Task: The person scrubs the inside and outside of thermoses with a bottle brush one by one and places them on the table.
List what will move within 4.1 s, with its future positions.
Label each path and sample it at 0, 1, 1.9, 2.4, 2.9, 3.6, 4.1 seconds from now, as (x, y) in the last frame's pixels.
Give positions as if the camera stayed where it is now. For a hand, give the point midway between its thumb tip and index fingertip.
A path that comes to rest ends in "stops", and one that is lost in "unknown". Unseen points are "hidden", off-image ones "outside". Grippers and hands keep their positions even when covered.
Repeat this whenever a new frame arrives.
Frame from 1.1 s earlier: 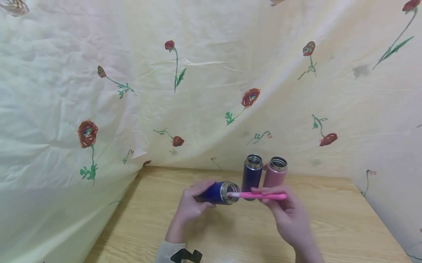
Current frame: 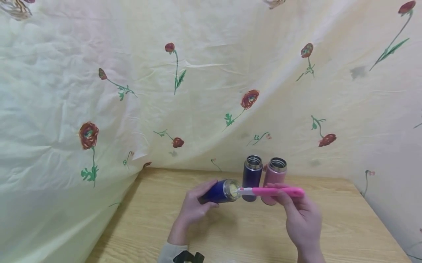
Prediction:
tall blue thermos: (216, 192) (200, 184) (208, 191) (209, 190) (208, 186) stops
pink-handled bottle brush with yellow sponge: (253, 191) (320, 183) (277, 182) (281, 181) (284, 181) (282, 191) (281, 193)
left hand: (224, 194) (210, 186) (219, 192) (219, 191) (217, 188) stops
right hand: (284, 189) (381, 190) (326, 183) (328, 183) (328, 181) (320, 183) (326, 185)

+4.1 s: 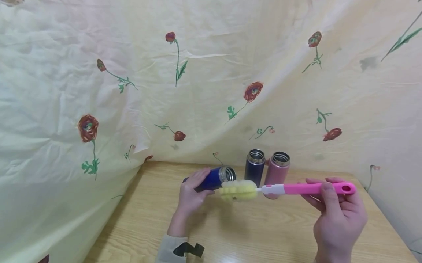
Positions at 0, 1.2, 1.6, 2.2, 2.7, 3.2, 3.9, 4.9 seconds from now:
tall blue thermos: (210, 179) (229, 193) (228, 196) (230, 198) (229, 198) (227, 196) (225, 193) (221, 189)
pink-handled bottle brush with yellow sponge: (284, 189) (294, 176) (288, 177) (286, 178) (284, 178) (279, 180) (274, 186) (266, 205)
left hand: (219, 181) (232, 181) (233, 183) (235, 185) (235, 184) (232, 182) (228, 178) (224, 176)
right hand: (332, 181) (344, 183) (338, 182) (337, 181) (332, 181) (325, 181) (315, 183) (301, 187)

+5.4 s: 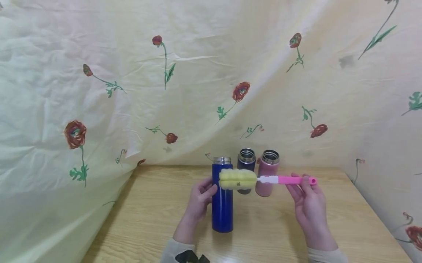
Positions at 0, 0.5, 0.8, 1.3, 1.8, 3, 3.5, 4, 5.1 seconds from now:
tall blue thermos: (222, 197) (226, 195) (226, 196) (227, 196) (224, 194) (219, 189) (229, 199) (230, 201) (225, 194)
pink-handled bottle brush with yellow sponge: (269, 180) (273, 178) (275, 175) (274, 176) (269, 184) (262, 202) (277, 179) (280, 176) (271, 184)
left hand: (226, 181) (233, 185) (234, 186) (233, 184) (226, 181) (222, 178) (232, 185) (236, 189) (228, 181)
right hand: (309, 176) (316, 176) (320, 176) (318, 177) (309, 178) (296, 181) (317, 177) (324, 178) (310, 178)

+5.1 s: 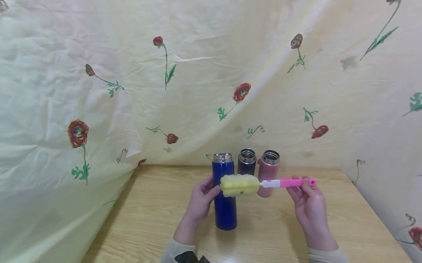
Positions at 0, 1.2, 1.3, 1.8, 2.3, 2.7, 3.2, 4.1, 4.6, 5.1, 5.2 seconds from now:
tall blue thermos: (224, 193) (216, 186) (217, 186) (224, 192) (229, 196) (231, 199) (229, 197) (221, 191) (228, 199) stops
pink-handled bottle brush with yellow sponge: (270, 183) (263, 199) (264, 196) (274, 184) (276, 180) (280, 176) (275, 180) (264, 204) (277, 180) (281, 175) (282, 175)
left hand: (228, 180) (220, 175) (221, 175) (229, 182) (234, 184) (237, 188) (232, 182) (224, 177) (234, 185) stops
right hand: (310, 178) (297, 180) (299, 180) (316, 178) (320, 178) (326, 178) (317, 179) (297, 182) (317, 178) unknown

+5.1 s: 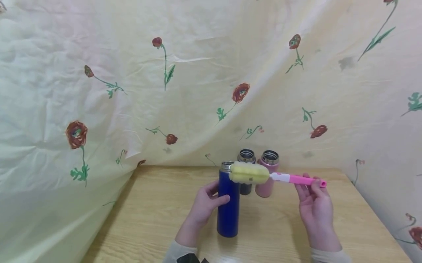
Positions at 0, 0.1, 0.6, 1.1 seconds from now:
tall blue thermos: (228, 200) (229, 200) (228, 198) (218, 187)
pink-handled bottle brush with yellow sponge: (280, 176) (281, 175) (273, 183) (264, 198)
left hand: (236, 188) (235, 188) (231, 185) (222, 176)

